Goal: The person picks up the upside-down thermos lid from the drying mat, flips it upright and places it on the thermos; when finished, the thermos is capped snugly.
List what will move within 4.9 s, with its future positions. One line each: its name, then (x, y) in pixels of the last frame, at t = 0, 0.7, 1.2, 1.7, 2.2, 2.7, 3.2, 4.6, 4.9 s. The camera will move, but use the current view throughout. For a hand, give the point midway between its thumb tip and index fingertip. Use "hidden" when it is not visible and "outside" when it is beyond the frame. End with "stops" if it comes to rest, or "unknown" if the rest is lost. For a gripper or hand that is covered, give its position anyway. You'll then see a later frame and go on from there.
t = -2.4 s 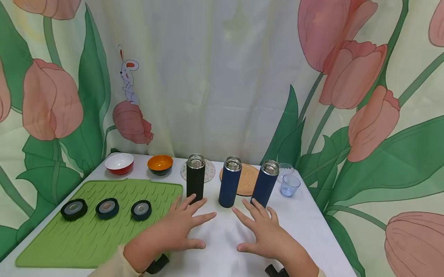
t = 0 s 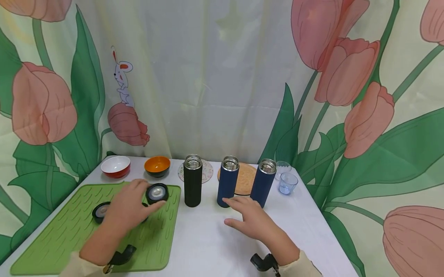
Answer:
black thermos lid: (157, 193) (208, 209) (210, 207) (211, 205) (209, 208) (209, 207) (210, 201) (185, 193) (185, 191)
left hand: (157, 196) (210, 213) (212, 211) (209, 205) (210, 203) (209, 202) (212, 202) (186, 193) (187, 190)
right hand: (225, 212) (213, 209) (213, 209) (214, 206) (213, 210) (213, 210) (217, 203) (193, 181) (194, 181)

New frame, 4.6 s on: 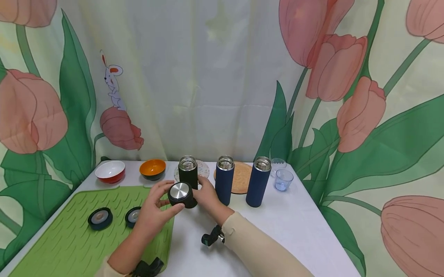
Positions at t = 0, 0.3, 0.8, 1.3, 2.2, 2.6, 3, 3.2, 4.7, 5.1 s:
black thermos lid: (181, 194) (181, 192) (185, 158) stops
left hand: (183, 194) (183, 192) (187, 160) (190, 159) (190, 161) (190, 159) (192, 159) (193, 162) (193, 162) (189, 162)

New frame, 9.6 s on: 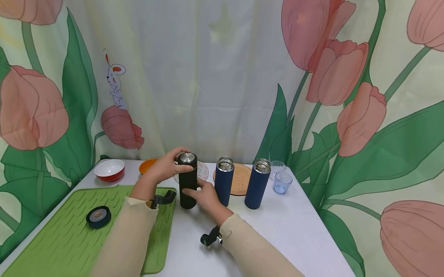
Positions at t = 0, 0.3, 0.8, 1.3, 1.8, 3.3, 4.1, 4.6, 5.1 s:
left hand: (193, 161) (191, 157) (192, 162) (193, 161) (192, 163) (193, 165) (174, 181) (128, 196) (112, 214)

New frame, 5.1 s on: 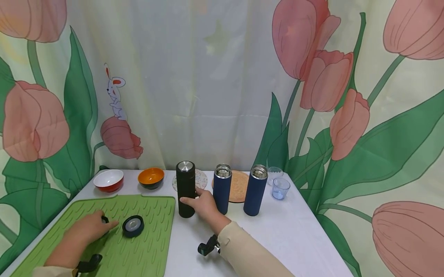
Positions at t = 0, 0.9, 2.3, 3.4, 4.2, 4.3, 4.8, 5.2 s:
navy blue thermos lid: (102, 221) (103, 223) (164, 215) (199, 214) (204, 215) (204, 215) (198, 224) (197, 224)
left hand: (111, 222) (103, 231) (168, 217) (204, 218) (204, 219) (203, 221) (200, 220) (199, 221)
right hand: (187, 193) (187, 193) (193, 197) (207, 216) (208, 216) (208, 216) (204, 224) (204, 224)

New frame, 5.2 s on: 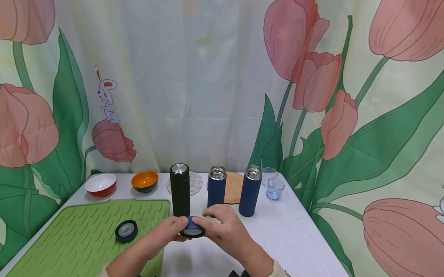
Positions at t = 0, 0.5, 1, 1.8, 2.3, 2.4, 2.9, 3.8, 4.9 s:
navy blue thermos lid: (192, 227) (194, 218) (195, 219) (199, 216) (201, 211) (202, 205) (216, 167) stops
left hand: (194, 223) (197, 221) (200, 223) (204, 218) (207, 210) (208, 203) (219, 169) (219, 169) (217, 165)
right hand: (199, 226) (202, 218) (203, 217) (219, 185) (218, 186) stops

